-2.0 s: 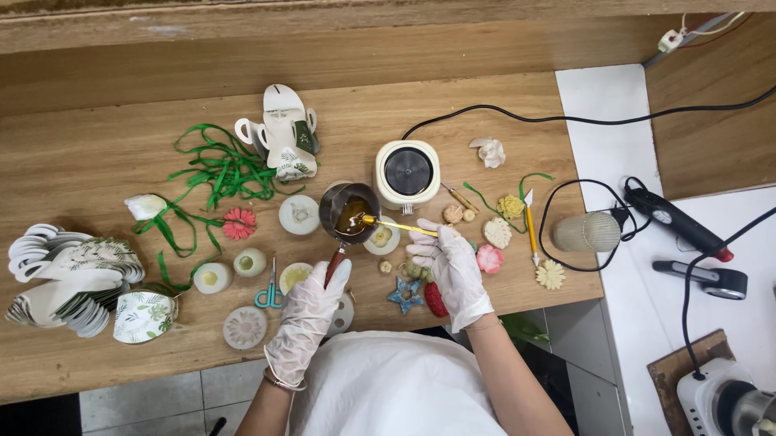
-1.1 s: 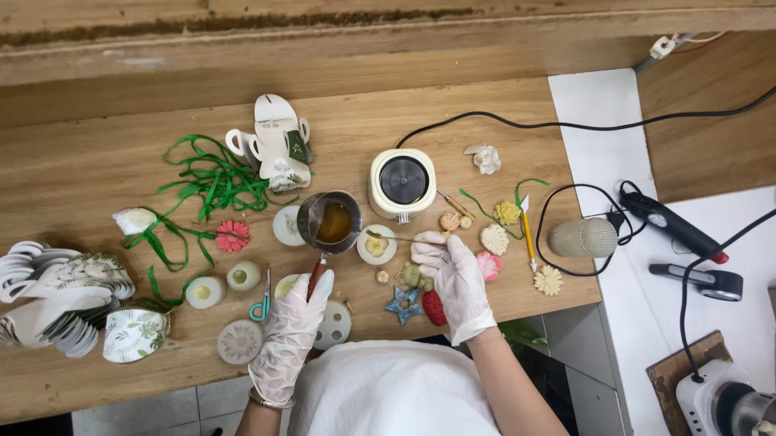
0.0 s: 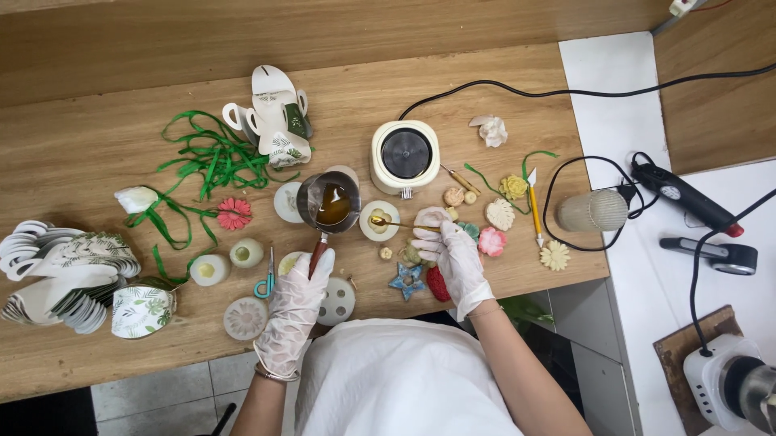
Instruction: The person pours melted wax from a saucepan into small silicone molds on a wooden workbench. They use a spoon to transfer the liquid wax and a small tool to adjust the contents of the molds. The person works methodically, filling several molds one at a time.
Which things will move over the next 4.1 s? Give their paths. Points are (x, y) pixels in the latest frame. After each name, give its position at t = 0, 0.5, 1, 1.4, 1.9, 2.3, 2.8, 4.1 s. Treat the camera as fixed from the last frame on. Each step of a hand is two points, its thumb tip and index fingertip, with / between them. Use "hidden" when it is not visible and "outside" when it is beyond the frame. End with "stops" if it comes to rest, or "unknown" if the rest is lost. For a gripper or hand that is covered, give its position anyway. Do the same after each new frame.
small steel saucepan with wooden handle: (329, 202) (334, 202) (346, 201) (348, 204) (328, 203) (341, 205) (350, 210) (353, 202)
gold spoon: (406, 225) (405, 224) (387, 208) (392, 216) (406, 224) (390, 213) stops
left hand: (330, 258)/(325, 265) (333, 259)/(326, 265) (344, 259)/(333, 270) (346, 258)/(336, 268) (330, 257)/(321, 266) (341, 260)/(332, 268) (349, 264)/(337, 272) (349, 258)/(338, 265)
right hand: (446, 222)/(427, 222) (456, 215)/(429, 218) (428, 205)/(408, 205) (438, 212)/(416, 213) (432, 221)/(418, 221) (428, 217)/(413, 211) (437, 208)/(415, 207) (430, 201)/(412, 202)

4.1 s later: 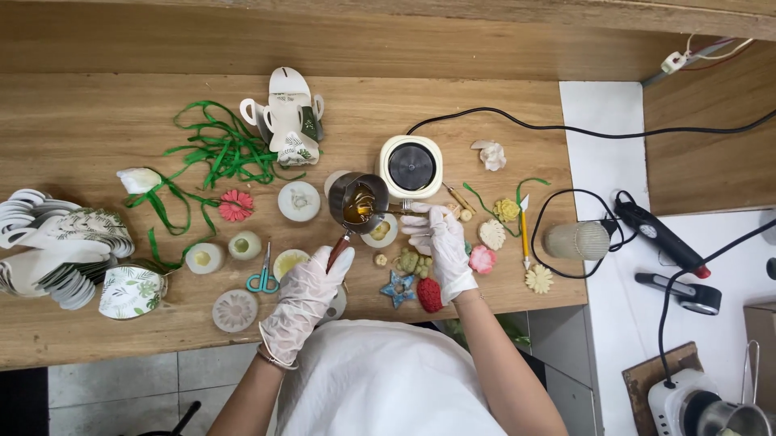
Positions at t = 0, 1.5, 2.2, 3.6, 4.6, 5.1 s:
small steel saucepan with wooden handle: (359, 202) (355, 201) (339, 198) (332, 199) (338, 207) (350, 209)
gold spoon: (392, 213) (387, 224) (410, 236) (398, 211) (370, 233) (379, 240)
left hand: (349, 256)/(336, 262) (338, 255)/(324, 258) (329, 252)/(319, 262) (330, 257)/(325, 267) (307, 260)/(301, 266) (319, 261)/(305, 263)
right hand: (434, 209)/(416, 209) (434, 231)/(413, 225) (454, 242)/(437, 236) (450, 217)/(426, 214) (418, 260)/(395, 246) (420, 257)/(400, 246)

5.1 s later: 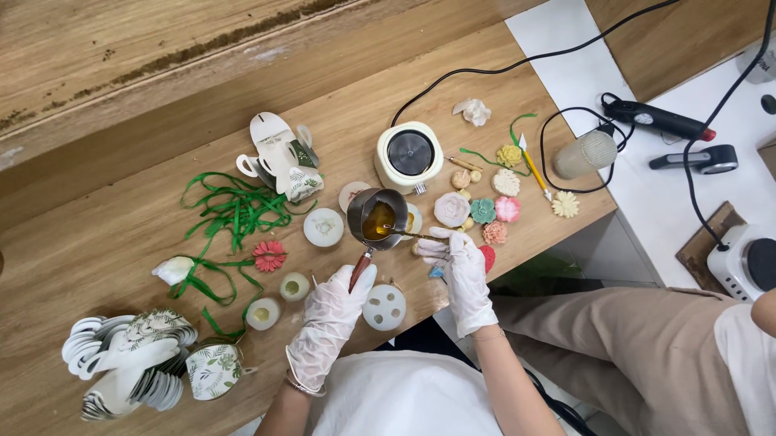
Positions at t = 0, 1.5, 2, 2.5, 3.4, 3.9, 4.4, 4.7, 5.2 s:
small steel saucepan with wooden handle: (377, 219) (371, 219) (373, 222) (354, 227) (371, 221) (357, 225) (362, 234) (363, 232) (372, 228)
gold spoon: (415, 235) (413, 225) (419, 229) (423, 222) (407, 227) (432, 224) (428, 225) (425, 224) (412, 231)
left hand: (372, 275)/(358, 283) (370, 272)/(360, 282) (374, 273)/(363, 283) (360, 277)/(353, 285) (371, 275)/(358, 284) (358, 275)/(349, 283) (369, 292)/(357, 293) (373, 289)/(363, 294) (382, 282)/(372, 290)
right hand: (458, 234)/(434, 233) (451, 221)/(429, 221) (468, 224)/(443, 224) (462, 211)/(443, 215) (446, 221)/(426, 223) (477, 220)/(455, 221) (470, 215)/(450, 216) (479, 216)/(457, 220) (450, 222)/(430, 226)

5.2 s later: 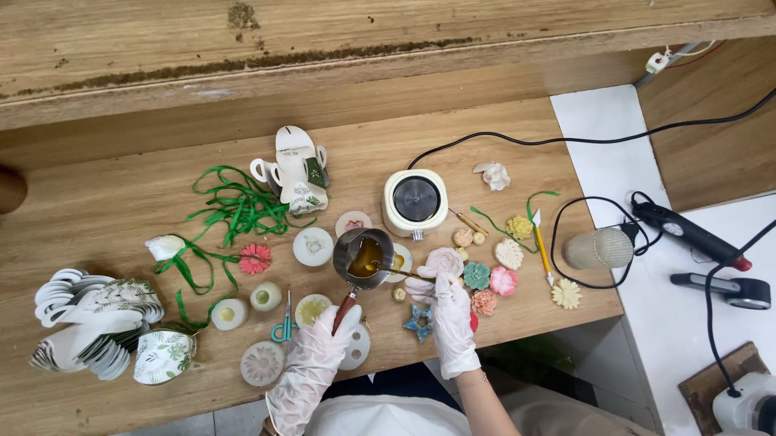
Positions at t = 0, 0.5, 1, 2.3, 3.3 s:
small steel saucepan with wooden handle: (364, 258) (355, 255) (347, 269) (374, 260) (336, 258)
gold spoon: (403, 272) (425, 268) (424, 270) (407, 268) (420, 274)
left hand: (356, 315)/(346, 320) (352, 312)/(341, 318) (348, 325)/(342, 332) (375, 315)/(362, 325) (318, 312)/(311, 323)
right hand: (442, 275)/(422, 272) (473, 271)/(453, 267) (468, 265)/(447, 262) (452, 262)/(433, 263) (451, 282)/(444, 282)

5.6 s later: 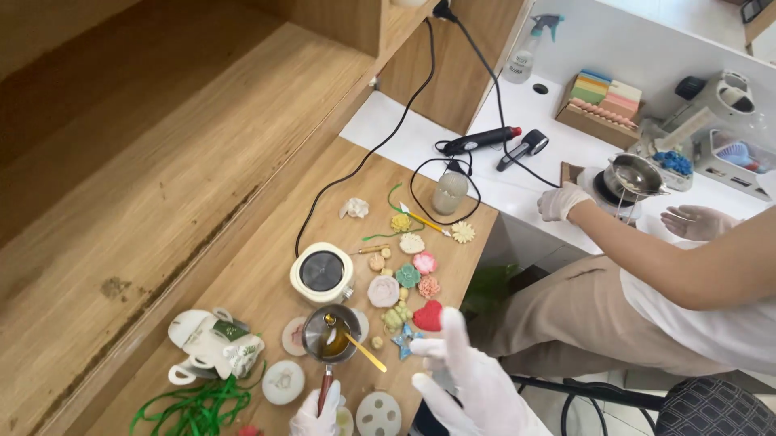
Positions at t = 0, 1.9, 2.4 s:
small steel saucepan with wooden handle: (331, 334) (318, 341) (330, 266)
gold spoon: (356, 344) (349, 327) (362, 258)
crumpled white tissue: (354, 208) (369, 185) (382, 265)
left hand: (339, 386)/(341, 393) (378, 398)/(379, 401) (368, 320)/(387, 332)
right hand: (421, 387)/(442, 318) (373, 183)/(362, 176) (399, 271)/(386, 250)

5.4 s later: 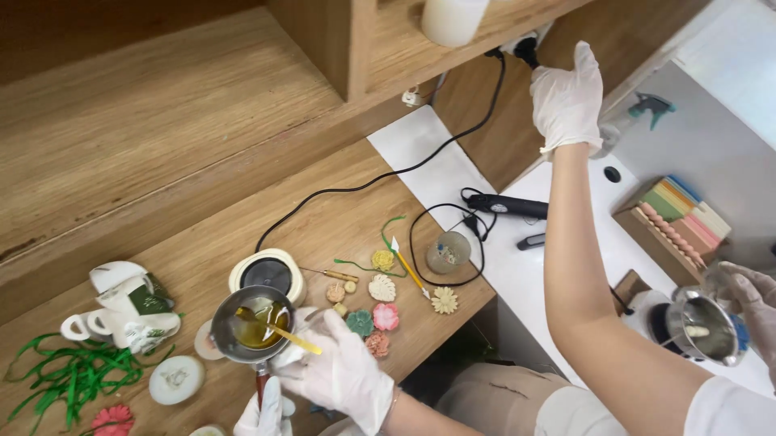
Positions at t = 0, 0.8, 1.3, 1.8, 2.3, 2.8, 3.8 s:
small steel saucepan with wooden handle: (253, 325) (260, 360) (225, 372) (202, 398) (223, 394) (242, 370) (206, 385)
gold spoon: (281, 332) (291, 368) (254, 386) (189, 417) outside (244, 429) (234, 421)
crumpled white tissue: (298, 339) (350, 217) stops
left hand: (275, 390)/(289, 406) (280, 432)/outside outside outside outside outside/(230, 433) outside
right hand: (555, 84)/(560, 68) (400, 244)/(383, 247) outside/(272, 361) (218, 427)/(208, 405) outside outside outside/(269, 423)

